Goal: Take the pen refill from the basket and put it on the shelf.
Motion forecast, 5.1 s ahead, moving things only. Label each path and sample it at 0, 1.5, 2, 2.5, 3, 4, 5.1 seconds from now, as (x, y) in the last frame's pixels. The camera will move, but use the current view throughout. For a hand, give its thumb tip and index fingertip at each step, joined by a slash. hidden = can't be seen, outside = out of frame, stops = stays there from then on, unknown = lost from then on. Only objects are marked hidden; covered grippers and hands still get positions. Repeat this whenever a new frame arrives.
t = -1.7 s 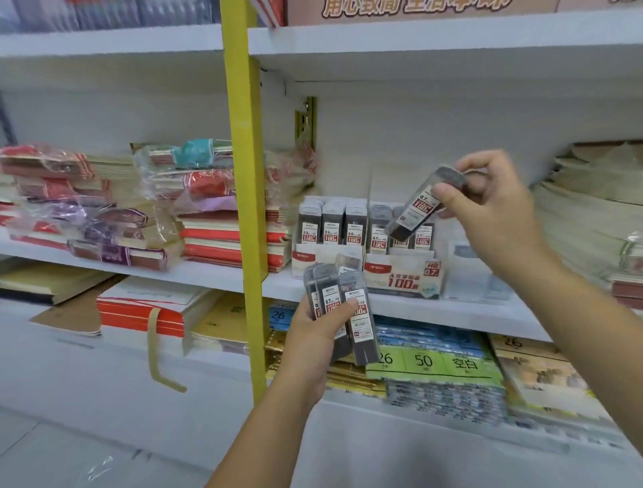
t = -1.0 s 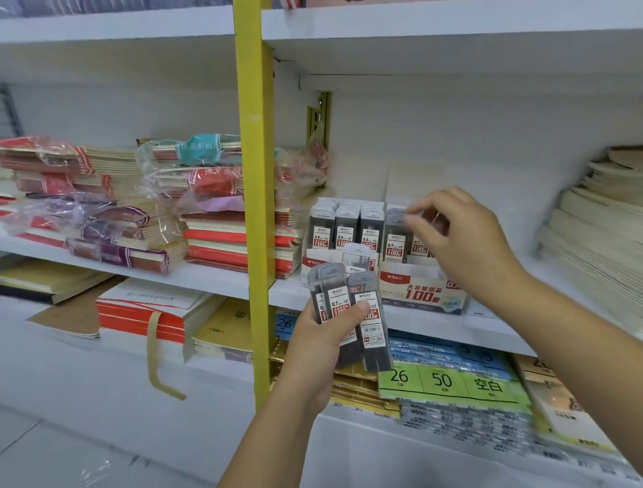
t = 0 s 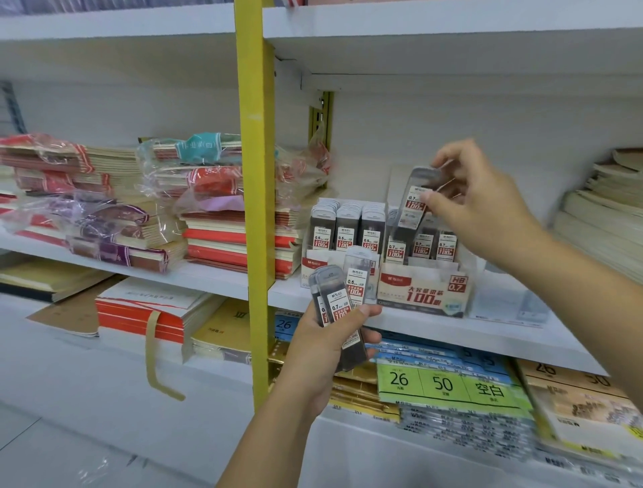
pencil lead case with grey cap: (414, 205) (396, 241) stops
pencil lead case with white cap: (357, 282) (353, 212) (368, 214) (371, 238) stops
pencil lead case with grey cap: (341, 314) (306, 307) (307, 307) (330, 308) (413, 225) (421, 252) hidden
pencil lead case with grey cap: (323, 310) (278, 303) (272, 302) (291, 306) (321, 315) (362, 306) (423, 244)
left hand: (376, 314)/(368, 293) (325, 296)/(327, 289) (320, 304)/(320, 286) (340, 305)/(341, 292) (346, 292)/(354, 309) (372, 302)/(377, 290) (361, 299)/(371, 289)
right hand: (418, 193)/(429, 167) (356, 196)/(355, 184) (366, 195)/(365, 178) (363, 228)/(351, 225) (431, 201)/(438, 180) (401, 239)/(393, 231) (420, 229)/(425, 217)

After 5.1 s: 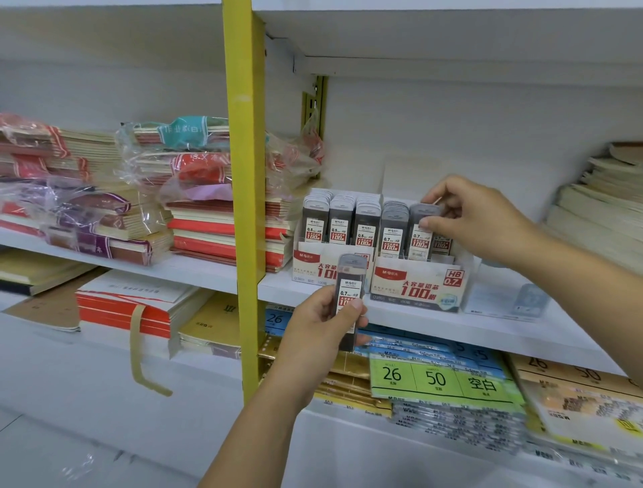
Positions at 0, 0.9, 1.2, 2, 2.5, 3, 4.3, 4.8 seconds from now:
pencil lead case with grey cap: (349, 300) (450, 201) (427, 234) (421, 239) stops
left hand: (355, 293)/(365, 284) (388, 292)/(376, 251) (395, 312)/(382, 255) (392, 451)/(391, 406) outside outside outside outside
right hand: (416, 222)/(422, 209) (472, 175)/(468, 154) (431, 211)/(434, 196) (475, 407)/(468, 400) outside outside outside outside

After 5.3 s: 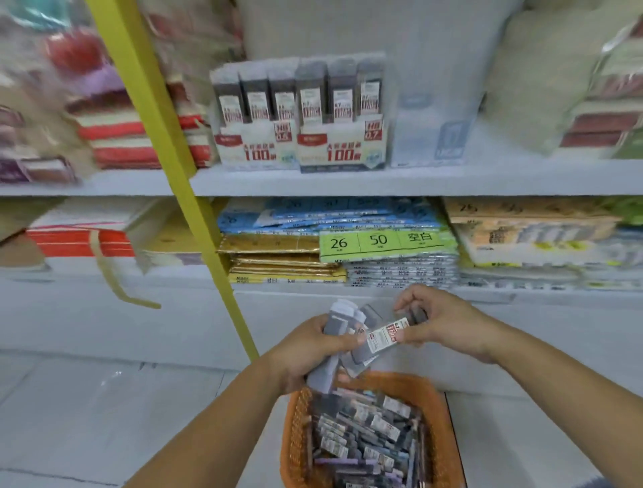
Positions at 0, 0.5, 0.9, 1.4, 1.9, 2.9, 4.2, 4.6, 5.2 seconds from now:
pencil lead case with grey cap: (386, 335) (388, 211) (371, 20) (337, 93) stops
pencil lead case with grey cap: hidden hidden (310, 151) (300, 150) (316, 138) (372, 97) (354, 84) stops
pencil lead case with white cap: hidden hidden (275, 135) (265, 136) (281, 133) (300, 142) (329, 162) (249, 29) (245, 83)
pencil lead case with white cap: (330, 352) (317, 246) (271, 188) (260, 184) (268, 177) (283, 187) (277, 183) (222, 183) (209, 182)
left hand: (363, 338)/(362, 329) (362, 237)/(350, 221) (305, 165)/(275, 147) (292, 160)/(264, 143) (308, 151)/(285, 140) (308, 162)/(298, 145) (308, 154)/(295, 149) (235, 143)/(240, 160) (221, 158)/(219, 150)
right hand: (396, 339)/(393, 315) (406, 202)/(411, 184) (387, 16)/outside (339, 83)/(333, 64) (310, 97)/(304, 73) (362, 59)/(361, 58) (325, 172)/(301, 136) (251, 21)/outside (241, 51)/(233, 36)

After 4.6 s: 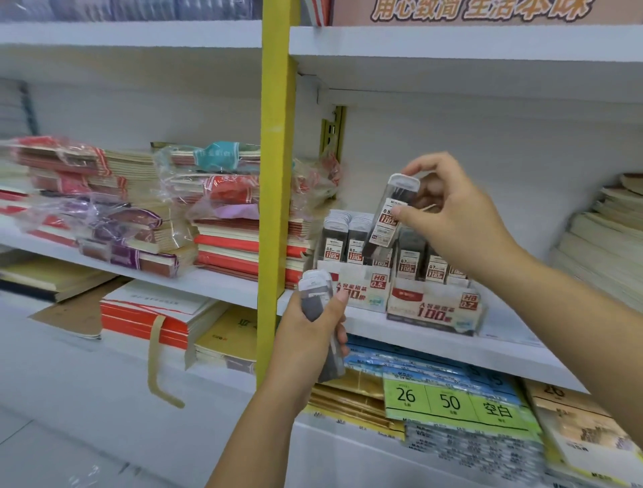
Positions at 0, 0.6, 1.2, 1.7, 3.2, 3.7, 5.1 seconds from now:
pencil lead case with white cap: (390, 215) (358, 236) (381, 248) stops
pencil lead case with white cap: (320, 322) (309, 319) (315, 320) (352, 326) (328, 248) (320, 242) hidden
pencil lead case with white cap: hidden hidden hidden (334, 319) (293, 316) (305, 313) (312, 253)
pencil lead case with white cap: hidden hidden hidden hidden hidden (293, 309) (322, 277)
left hand: (341, 288)/(336, 299) (323, 297)/(321, 287) (333, 297)/(322, 279) (375, 310)/(366, 294) (306, 296)/(298, 281) (323, 298)/(314, 283) (329, 287)/(319, 268)
right hand: (389, 208)/(403, 178) (360, 213)/(357, 202) (377, 223)/(381, 218) (355, 294)/(352, 280) (333, 223)/(331, 214) (313, 260)/(310, 252) (325, 240)/(317, 235)

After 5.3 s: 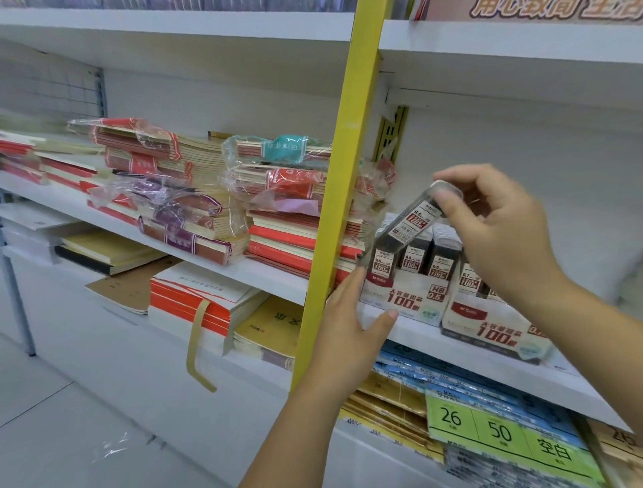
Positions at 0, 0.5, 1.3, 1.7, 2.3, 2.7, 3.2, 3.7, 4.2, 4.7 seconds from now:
pencil lead case with white cap: (413, 221) (387, 258) stops
pencil lead case with grey cap: hidden hidden hidden hidden hidden hidden outside outside outside (557, 479)
pencil lead case with grey cap: hidden hidden hidden hidden hidden hidden hidden outside outside (462, 483)
bunch of pencil lead cases: hidden hidden outside outside outside outside outside outside outside (440, 451)
right hand: (437, 189)/(429, 178) (387, 231)/(393, 222) (501, 481)/(492, 472) outside outside outside outside outside outside outside/(579, 461)

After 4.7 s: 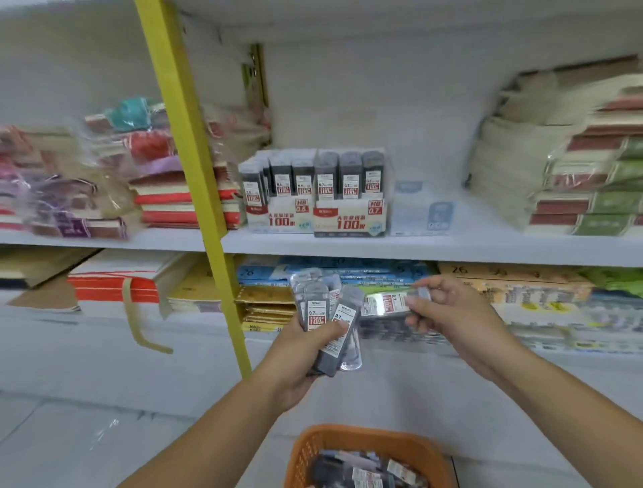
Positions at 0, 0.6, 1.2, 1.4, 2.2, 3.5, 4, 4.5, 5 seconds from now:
pencil lead case with grey cap: (392, 303) (377, 242) (347, 161) (346, 165) (339, 171) (339, 171) hidden hidden hidden
pencil lead case with grey cap: (340, 330) (321, 268) (285, 228) (284, 229) (306, 229) hidden (320, 163) stops
pencil lead case with grey cap: hidden hidden hidden hidden hidden (332, 242) (363, 253) (369, 178) (372, 178)
bunch of pencil lead cases: (315, 314) (298, 264) (274, 231) (274, 232) (289, 234) (298, 237) (299, 238) (288, 238) (290, 237)
left hand: (346, 323)/(340, 303) (333, 269)/(325, 255) (305, 230)/(292, 215) (307, 232)/(296, 218) (325, 237)/(322, 225) (334, 238)/(330, 227) (329, 237)/(325, 225) (320, 231)/(312, 222) (319, 234)/(307, 223)
right hand: (407, 303)/(409, 288) (397, 223)/(392, 198) (350, 144)/(350, 129) (346, 147)/(344, 136) (325, 213)/(328, 201) (334, 202)/(330, 187) (338, 233)/(321, 215) (393, 180)/(383, 161) (369, 161)/(368, 153)

